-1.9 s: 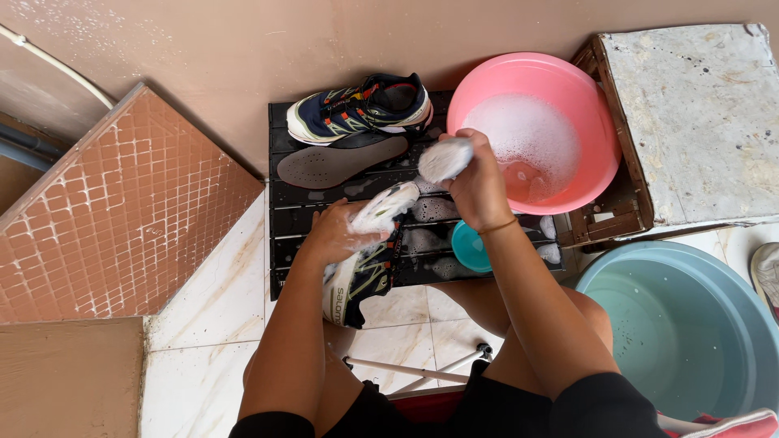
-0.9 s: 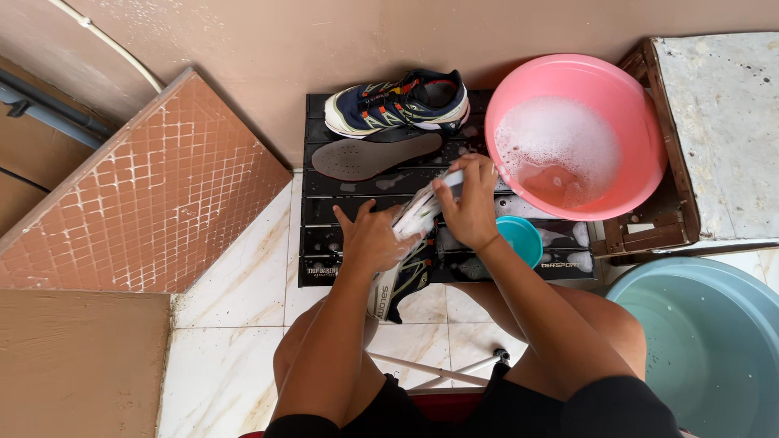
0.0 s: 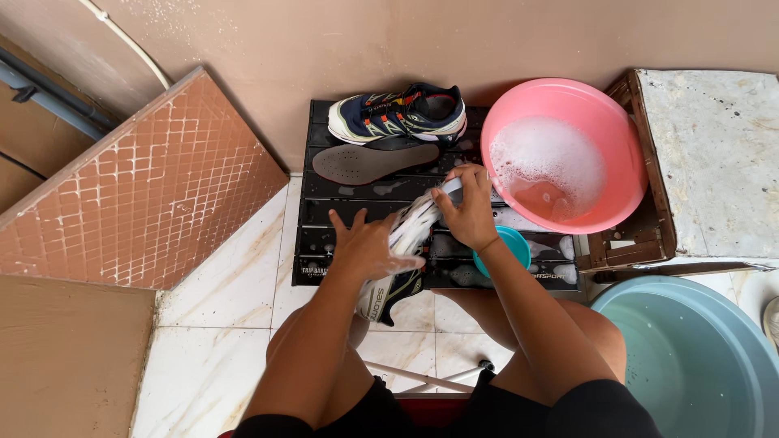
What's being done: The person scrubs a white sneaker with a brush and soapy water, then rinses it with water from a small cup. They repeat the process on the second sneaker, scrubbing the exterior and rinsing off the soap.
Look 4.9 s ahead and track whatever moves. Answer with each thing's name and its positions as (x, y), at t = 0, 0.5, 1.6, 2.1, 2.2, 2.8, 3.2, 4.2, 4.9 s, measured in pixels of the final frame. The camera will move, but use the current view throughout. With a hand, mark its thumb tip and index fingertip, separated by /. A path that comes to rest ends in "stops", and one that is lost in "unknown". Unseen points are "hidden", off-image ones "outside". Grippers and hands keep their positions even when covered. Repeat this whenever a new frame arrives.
grey and white scrub brush: (450, 187) (451, 187) (423, 219) (444, 187) (418, 221) (452, 182) (446, 184) (436, 196) (451, 180)
left hand: (425, 262)/(397, 216) (419, 251)/(395, 218) (417, 242)/(396, 214) (422, 250)/(397, 213) stops
right hand: (434, 190)/(449, 180) (437, 194)/(452, 173) (401, 237)/(412, 213) (426, 194)/(442, 177) (399, 239)/(410, 214) (436, 187)/(453, 170) (429, 190)/(446, 173) (415, 208)/(429, 189) (434, 186)/(450, 173)

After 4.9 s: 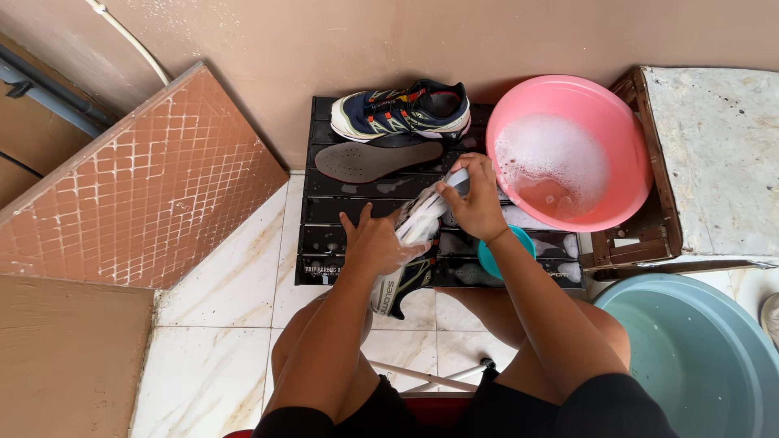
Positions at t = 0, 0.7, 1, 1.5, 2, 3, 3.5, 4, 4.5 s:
grey and white scrub brush: (455, 179) (448, 191) (449, 189) (478, 176) (469, 169) (437, 198) (550, 169) (524, 179) (456, 196)
right hand: (438, 185)/(455, 171) (429, 197)/(440, 181) (429, 196)/(443, 179) (526, 157)/(485, 152) (495, 159)/(465, 157) (428, 212)/(438, 171) (544, 185)/(551, 151) (519, 195)/(521, 162) (460, 215)/(447, 168)

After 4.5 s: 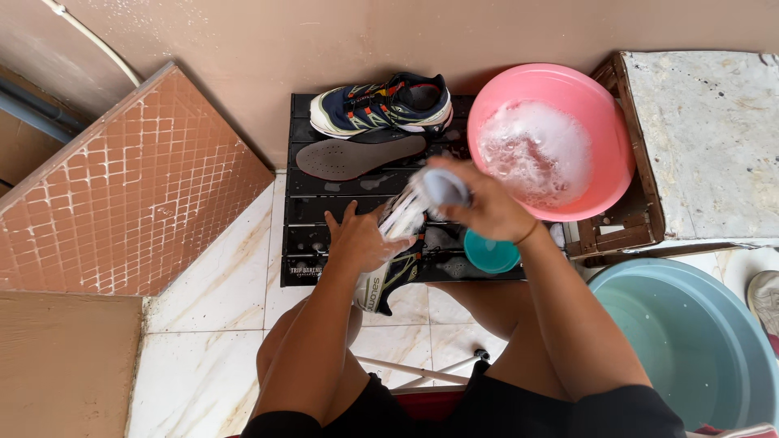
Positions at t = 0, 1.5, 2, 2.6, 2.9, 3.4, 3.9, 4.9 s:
grey and white scrub brush: (441, 190) (444, 171) (447, 171) (437, 185) (439, 180) (443, 180) (443, 179) (436, 176)
soapy white and navy sneaker: (392, 246) (394, 244) (393, 244) (378, 235) (373, 232) stops
left hand: (414, 240)/(386, 206) (415, 257)/(377, 216) (411, 263)/(377, 226) (414, 216)/(392, 181) (404, 208)/(393, 193) (408, 206)/(396, 191) (409, 209)/(401, 193) (408, 204)/(403, 189)
right hand: (445, 210)/(430, 162) (437, 188)/(441, 146) (439, 186)/(445, 142) (431, 200)/(431, 165) (434, 192)/(432, 163) (434, 180)/(433, 168) (429, 181)/(431, 169) (420, 179)/(424, 163)

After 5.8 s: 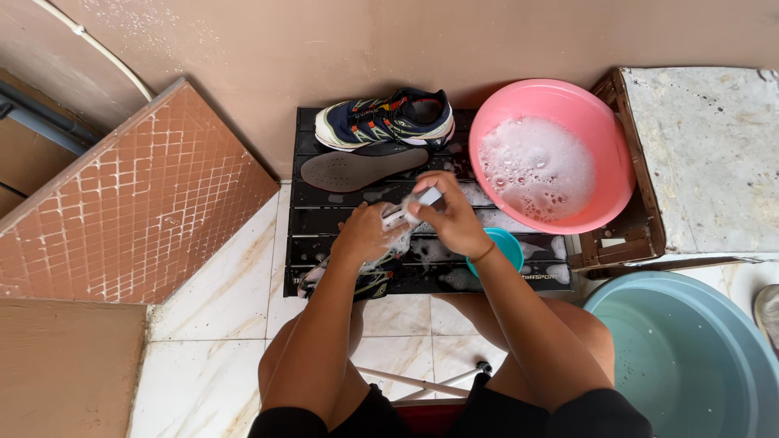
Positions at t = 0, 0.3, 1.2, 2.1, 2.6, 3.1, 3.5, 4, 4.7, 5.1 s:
grey and white scrub brush: (425, 200) (433, 191) (426, 180) (418, 215) (445, 183) (420, 210) (425, 209) (419, 229) (415, 272) (438, 214)
soapy white and navy sneaker: (375, 246) (378, 253) (395, 255) (406, 259) (415, 251) (412, 257) (415, 256) (422, 255) (425, 242) (427, 248)
left hand: (408, 223)/(392, 204) (393, 262)/(373, 217) (405, 247)/(375, 230) (419, 251)/(389, 237) (423, 249)/(389, 235) (418, 271)/(387, 248) (426, 271)/(397, 247) (429, 275)/(404, 252) (422, 280)/(403, 254) (392, 269)/(405, 257)
right hand: (408, 204)/(414, 191) (417, 196)/(428, 183) (410, 188)/(420, 165) (404, 228)/(407, 208) (429, 189)/(438, 172) (405, 227)/(406, 214) (406, 222)/(416, 213) (405, 245)/(412, 225) (403, 290)/(407, 273) (425, 225)/(436, 216)

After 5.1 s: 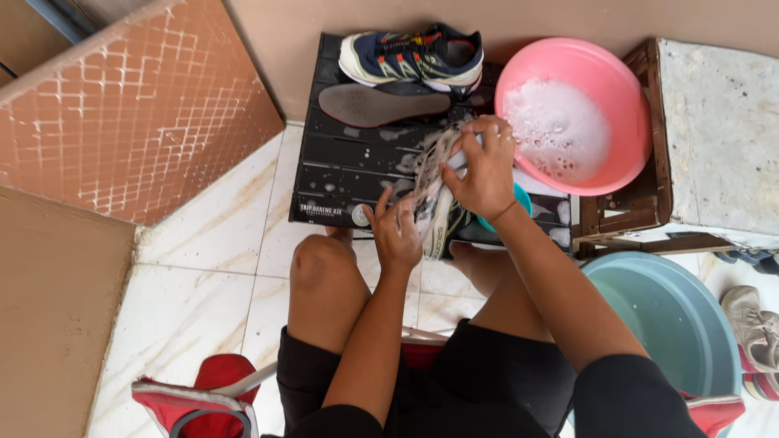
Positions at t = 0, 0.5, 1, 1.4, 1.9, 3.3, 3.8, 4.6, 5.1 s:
grey and white scrub brush: (460, 155) (438, 199) (429, 215) (455, 167) (432, 201) (434, 213) (454, 153) (428, 192) (460, 159)
left hand: (403, 207)/(417, 199) (397, 201)/(418, 196) (396, 203)/(416, 198) (390, 208)/(412, 202) (392, 201)/(416, 197) (399, 200)/(412, 198) (412, 195)/(413, 197) (416, 251)/(421, 177) (418, 247)/(411, 181)
right hand: (444, 166)/(458, 155) (421, 212)/(431, 197) (411, 229)/(421, 216) (435, 177)/(450, 168) (419, 216)/(425, 203) (422, 231)/(429, 217) (437, 165)/(450, 153) (415, 208)/(421, 194) (442, 170)/(456, 156)

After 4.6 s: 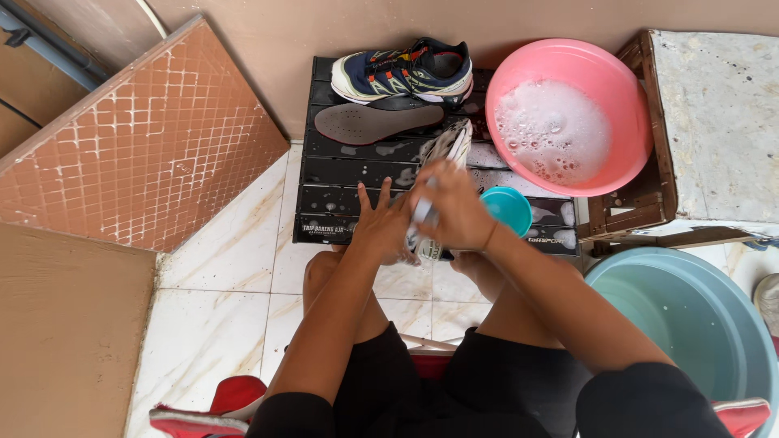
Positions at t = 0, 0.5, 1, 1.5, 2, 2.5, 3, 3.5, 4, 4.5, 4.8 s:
grey and white scrub brush: (424, 207) (454, 171) (447, 181) (432, 227) (430, 221) (448, 174) (430, 198) (421, 234) (446, 178) stops
right hand: (413, 223)/(417, 209) (437, 183)/(449, 168) (430, 195)/(446, 183) (420, 249)/(424, 231) (428, 240)/(424, 220) (435, 192)/(444, 172) (418, 213)/(423, 199) (406, 257)/(410, 237) (431, 194)/(441, 180) (433, 201)/(442, 188) (433, 198)/(440, 182)

